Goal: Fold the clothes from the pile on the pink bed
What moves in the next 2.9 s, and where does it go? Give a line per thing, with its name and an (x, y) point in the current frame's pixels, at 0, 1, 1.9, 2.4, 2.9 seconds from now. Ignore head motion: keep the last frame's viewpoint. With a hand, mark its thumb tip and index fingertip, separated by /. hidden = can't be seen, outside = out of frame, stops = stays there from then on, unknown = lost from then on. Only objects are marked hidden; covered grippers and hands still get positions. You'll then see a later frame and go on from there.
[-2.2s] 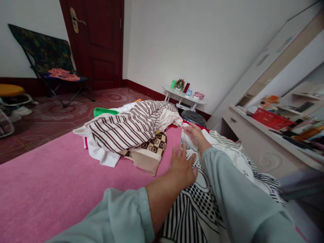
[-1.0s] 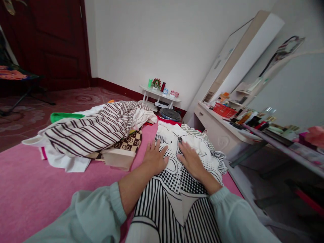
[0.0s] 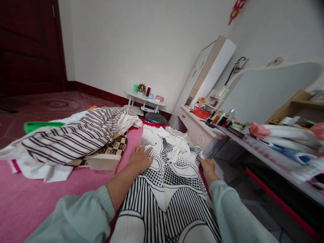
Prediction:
black-and-white patterned shirt: (165, 196) (164, 205) (153, 215) (150, 195) (152, 194)
left hand: (153, 156)/(152, 148) (152, 150)/(150, 144) (152, 152)/(151, 144) (157, 155)/(155, 141) (162, 139)/(159, 138)

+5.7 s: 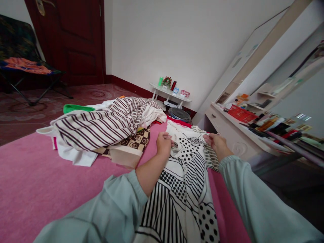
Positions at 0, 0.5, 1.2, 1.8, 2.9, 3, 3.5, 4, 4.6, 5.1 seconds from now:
black-and-white patterned shirt: (180, 197) (181, 198) (181, 199) (180, 200) (175, 198) (176, 198) (172, 198) (173, 196) (175, 199) (171, 207)
left hand: (171, 136)/(170, 133) (184, 147)/(180, 138) (182, 153)/(186, 151) (184, 145)/(182, 142) (181, 138)/(177, 144) (183, 137)/(178, 143) (181, 149)/(181, 146) (179, 151)/(175, 146) (176, 151)/(179, 146) (167, 147)/(174, 140)
right hand: (206, 134)/(208, 133) (197, 140)/(196, 136) (193, 141)/(192, 141) (198, 135)/(196, 135) (194, 142)/(192, 139) (193, 142)/(192, 139) (193, 140)/(192, 142) (188, 140)/(188, 136) (184, 139)/(186, 133) (184, 153)/(187, 144)

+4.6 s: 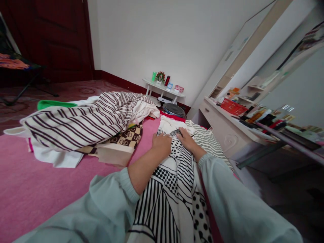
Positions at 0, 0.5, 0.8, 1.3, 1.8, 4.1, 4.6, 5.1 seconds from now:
black-and-white patterned shirt: (170, 192) (166, 200) (163, 223) (166, 230) outside (176, 172) (177, 228) (177, 222)
left hand: (170, 145)/(173, 140) (160, 141)/(168, 134) (158, 155)/(161, 145) (155, 177)/(164, 179) (164, 190)/(173, 189) (166, 149)/(163, 155) outside/(150, 219) (179, 195)/(180, 181)
right hand: (178, 133)/(180, 127) (178, 147)/(181, 138) (188, 177)/(188, 160) (202, 194)/(200, 203) outside (202, 166)/(196, 164) outside/(207, 216) (210, 157)/(207, 152)

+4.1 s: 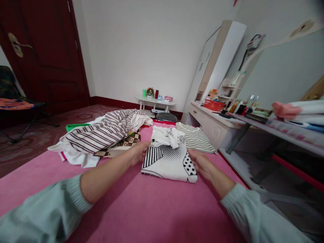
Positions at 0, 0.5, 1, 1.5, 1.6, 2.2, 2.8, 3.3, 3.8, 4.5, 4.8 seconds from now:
black-and-white patterned shirt: (169, 157) (169, 181) (173, 187) (169, 184) (169, 185) (168, 186) (168, 188) (169, 187) (169, 187) (169, 186) (170, 183)
left hand: (157, 140)/(157, 147) (151, 196)/(152, 184) (172, 169)/(172, 162) (155, 135)/(151, 131) (153, 140)/(151, 132) (165, 151)/(177, 139) (166, 158)/(164, 151) (166, 136)/(160, 134) (170, 154)/(167, 153) (165, 126)/(161, 120) (165, 134)/(163, 129)
right hand: (186, 148)/(183, 150) (198, 202)/(190, 176) (186, 139)/(186, 137) (188, 147)/(188, 147) (186, 148)/(189, 151) (176, 157)/(171, 154) (173, 162)/(175, 155) (177, 155)/(182, 152) (176, 154)/(175, 143) (170, 153)/(170, 147) (186, 156)/(184, 154)

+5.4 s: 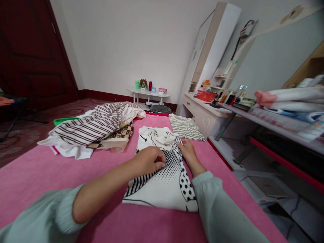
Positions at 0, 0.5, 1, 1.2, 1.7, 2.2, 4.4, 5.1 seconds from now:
black-and-white patterned shirt: (161, 169) (160, 170) (161, 178) (162, 174) (160, 174) (161, 174) (160, 174) (158, 172)
left hand: (165, 164)/(165, 165) (132, 208)/(142, 210) (138, 233)/(133, 233) (159, 173)/(163, 176) (159, 146)/(159, 139) (172, 156)/(170, 157) (149, 123)/(147, 124) (153, 116)/(150, 118)

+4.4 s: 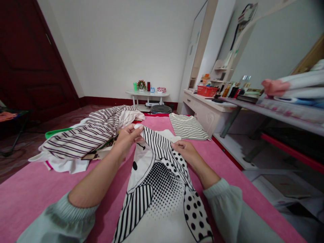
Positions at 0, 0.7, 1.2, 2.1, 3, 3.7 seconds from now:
left hand: (145, 128)/(144, 129) (148, 120)/(146, 123) (172, 141)/(170, 128) (146, 153)/(151, 148) (149, 144)/(147, 137) (150, 149)/(152, 140)

